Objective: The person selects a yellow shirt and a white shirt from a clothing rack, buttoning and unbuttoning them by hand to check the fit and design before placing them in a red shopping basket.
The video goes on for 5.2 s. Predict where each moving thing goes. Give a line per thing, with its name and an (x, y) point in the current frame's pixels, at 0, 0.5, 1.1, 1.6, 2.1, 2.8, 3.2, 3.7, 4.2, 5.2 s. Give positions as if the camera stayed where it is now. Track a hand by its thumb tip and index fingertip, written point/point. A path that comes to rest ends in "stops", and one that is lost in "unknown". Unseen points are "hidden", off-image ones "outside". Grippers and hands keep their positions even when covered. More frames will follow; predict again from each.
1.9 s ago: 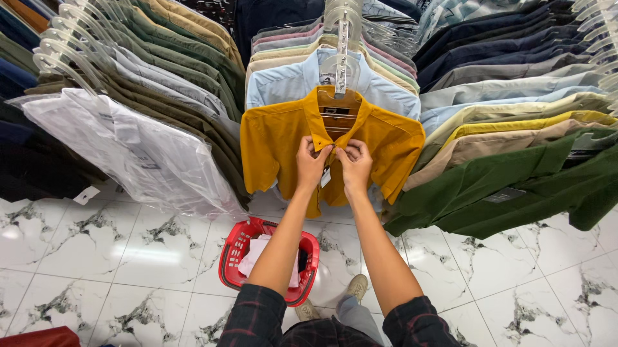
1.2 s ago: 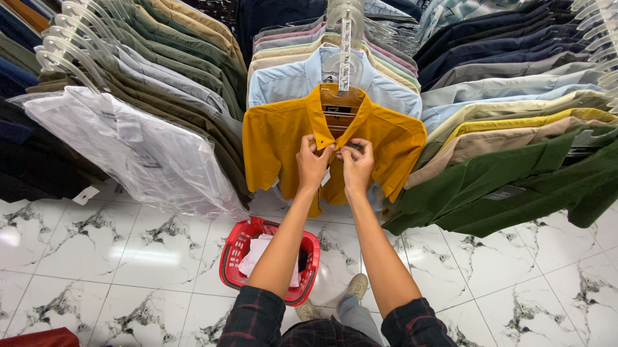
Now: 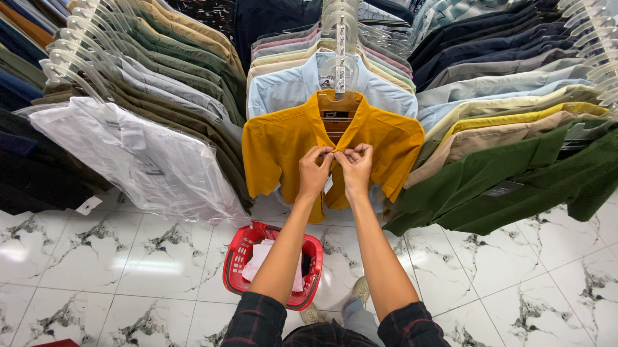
left hand: (333, 154)/(334, 150) (329, 152)/(328, 148) (327, 150)/(326, 149) (324, 144)/(318, 144) (332, 132)/(323, 131) (409, 168)/(420, 159) (415, 177)/(412, 171) (415, 179)/(410, 170) (399, 171)/(410, 168) (263, 124)/(251, 118)
right hand: (337, 152)/(357, 148) (334, 150)/(348, 149) (332, 150)/(345, 150) (353, 147)/(355, 144) (395, 132)/(400, 124) (410, 191)/(415, 194) (414, 211)/(415, 212) (437, 220)/(441, 229) (444, 228)/(448, 240) (296, 162)/(293, 163)

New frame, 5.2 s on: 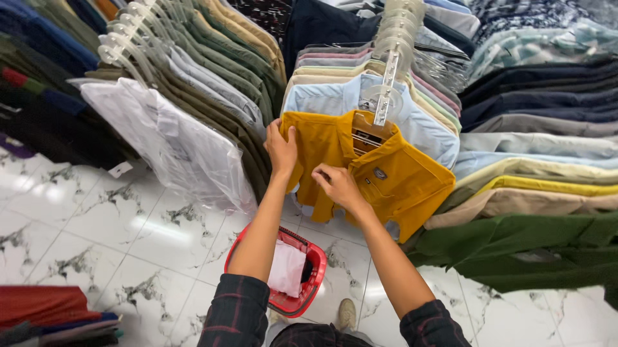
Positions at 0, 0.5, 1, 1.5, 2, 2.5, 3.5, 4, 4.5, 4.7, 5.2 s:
mustard yellow shirt: (362, 173) (374, 178) (369, 183) (370, 178) (360, 168) (360, 162) (352, 168) (345, 182) (341, 193) (338, 191) (341, 184)
left hand: (291, 127)/(281, 118) (271, 173)/(262, 182) (244, 212)/(239, 216) (262, 220)/(268, 223) (322, 153)/(319, 155) (309, 151)/(306, 152) (308, 174)/(305, 170) (300, 173)/(299, 171) (329, 199)/(334, 193) (316, 187)/(320, 182) (300, 174)/(297, 166)
right hand: (315, 173)/(312, 173) (270, 180)/(268, 176) (269, 176)/(271, 170) (327, 206)/(321, 205) (391, 176)/(386, 171) (402, 180)/(399, 176) (380, 183)/(377, 180) (375, 191)/(375, 180) (353, 197)/(350, 190) (359, 197)/(355, 188) (373, 197)/(374, 186)

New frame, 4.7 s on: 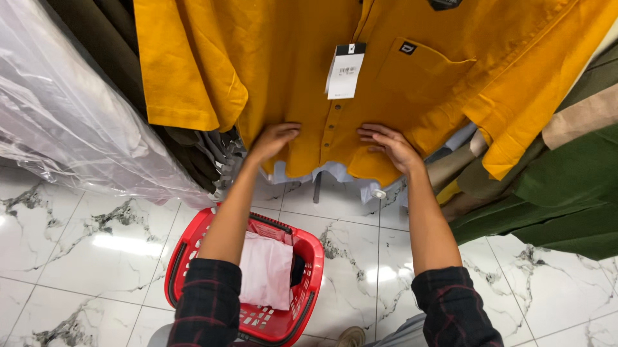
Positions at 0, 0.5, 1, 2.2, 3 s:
mustard yellow shirt: (348, 82) (350, 74) outside outside outside
left hand: (298, 133)/(302, 126) (270, 119)/(264, 109) (287, 207)/(284, 210) (252, 306)/(254, 313) unknown
right hand: (372, 136)/(362, 126) (391, 139)/(389, 123) (366, 194)/(360, 191) (390, 214)/(395, 225) outside

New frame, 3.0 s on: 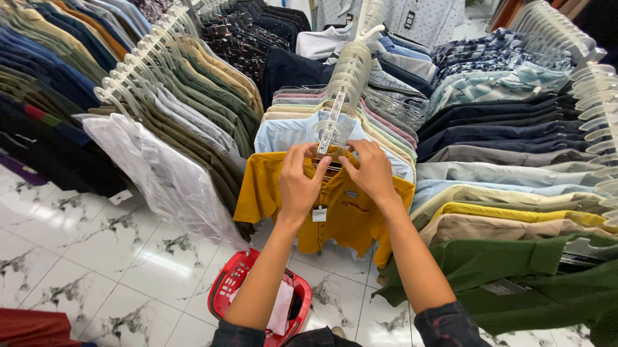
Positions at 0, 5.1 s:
right hand: (342, 158)/(345, 144) (382, 196)/(382, 186)

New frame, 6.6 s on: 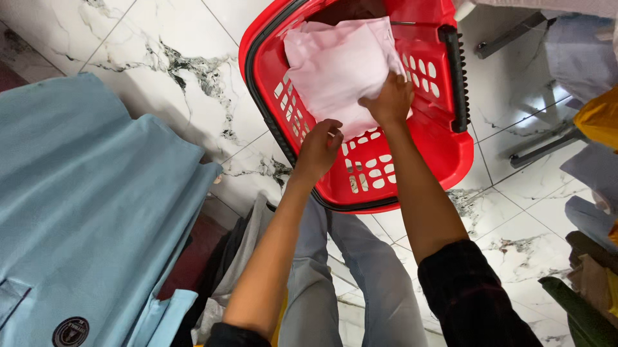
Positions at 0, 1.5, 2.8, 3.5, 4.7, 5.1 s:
white collared shirt: (343, 75) outside hidden hidden hidden hidden
left hand: (339, 135)/(340, 125) outside/(497, 346) unknown
right hand: (361, 102)/(389, 73) outside unknown

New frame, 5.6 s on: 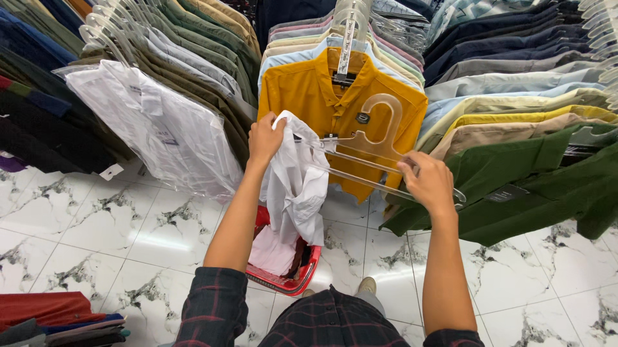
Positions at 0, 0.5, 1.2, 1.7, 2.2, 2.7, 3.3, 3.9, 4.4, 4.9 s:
white collared shirt: (295, 178) (303, 169) (304, 165) (315, 177) (320, 172) (335, 158) (337, 146) (333, 138) stops
clear plastic hanger: (372, 154) (339, 146) (337, 140) (316, 143) (327, 121) (355, 97) (351, 60) (350, 69) stops
left hand: (284, 120)/(279, 129) (331, 155)/(327, 151) (315, 137)/(320, 123) (297, 148)/(298, 136) (313, 140)/(310, 133) (304, 120)/(303, 117) (299, 92)/(283, 88) (289, 113)/(256, 93) (322, 150)/(325, 140) (329, 149)/(328, 143)
right hand: (397, 162)/(399, 160) (341, 174)/(343, 174) (372, 185)/(385, 188) (393, 164)/(390, 162) (336, 171)/(337, 161) (395, 145)/(391, 138) (383, 108)/(385, 103) (372, 144)/(382, 131) (333, 172)/(341, 153) (335, 156)/(345, 156)

